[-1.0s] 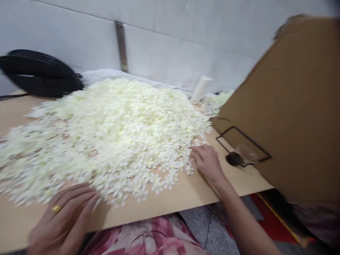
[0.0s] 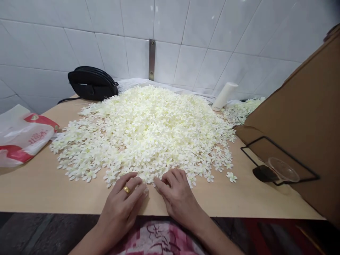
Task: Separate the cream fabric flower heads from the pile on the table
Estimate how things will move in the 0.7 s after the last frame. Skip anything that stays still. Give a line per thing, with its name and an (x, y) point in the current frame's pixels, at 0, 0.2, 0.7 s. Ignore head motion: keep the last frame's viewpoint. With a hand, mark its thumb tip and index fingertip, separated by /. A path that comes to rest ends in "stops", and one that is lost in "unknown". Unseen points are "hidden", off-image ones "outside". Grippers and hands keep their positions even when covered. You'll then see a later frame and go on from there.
left hand: (140, 193)/(149, 187) (143, 187)/(150, 182) (153, 181)/(159, 177)
right hand: (164, 189)/(154, 183) (171, 180)/(163, 178) (174, 163)/(169, 163)

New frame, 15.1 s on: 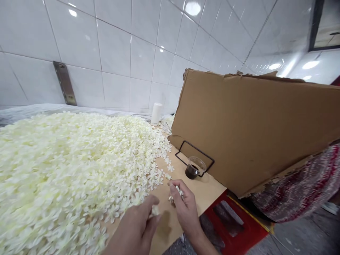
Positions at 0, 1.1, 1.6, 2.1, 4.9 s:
cream fabric flower head: (178, 193) hidden hidden (167, 204) (173, 208)
left hand: (155, 219)/(162, 212) (173, 149)/(171, 150) (161, 132)/(158, 133) (142, 148)/(138, 146) unknown

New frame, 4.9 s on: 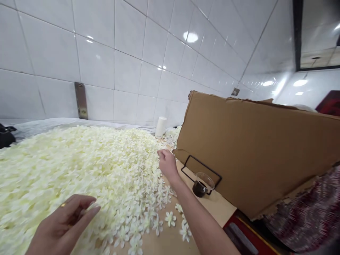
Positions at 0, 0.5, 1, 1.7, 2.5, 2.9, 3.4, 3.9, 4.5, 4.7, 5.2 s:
cream fabric flower head: hidden hidden (158, 151) (124, 187) (86, 199) (79, 201) (74, 205) (68, 208) (80, 204) stops
right hand: (159, 154)/(155, 157) (162, 151)/(163, 149) (157, 148)/(157, 148) (119, 186)/(128, 182) (89, 209)/(95, 195) (83, 205)/(89, 208) (92, 202)/(85, 199) (102, 191)/(92, 189) (85, 202)/(88, 206) (86, 209)/(91, 206) (87, 206)/(95, 202)

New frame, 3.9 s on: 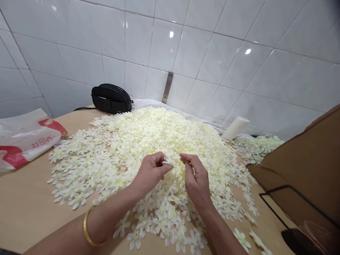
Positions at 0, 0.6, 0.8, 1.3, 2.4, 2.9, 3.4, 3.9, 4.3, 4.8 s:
pile of cream fabric flowers: (154, 150) (154, 150) (154, 150) (154, 150) (154, 150) (163, 145) (159, 144) (161, 149) (161, 149) (167, 147)
cream fabric flower head: (168, 161) (174, 163) (176, 165) (173, 165) hidden hidden hidden hidden hidden hidden
left hand: (176, 165)/(167, 167) (178, 166)/(175, 169) (175, 169)/(173, 170) (170, 164)/(168, 165) (114, 198)/(109, 162) (134, 164)/(131, 143) (131, 158)/(132, 141) (130, 162)/(129, 148) (154, 245)/(168, 208) (172, 180)/(179, 182)
right hand: (187, 163)/(179, 156) (178, 164)/(178, 168) (177, 169)/(177, 169) (176, 167)/(177, 168) (156, 196)/(152, 175) (156, 162)/(155, 147) (157, 154)/(160, 144) (191, 172)/(187, 157) (230, 246)/(222, 220) (206, 247)/(206, 221)

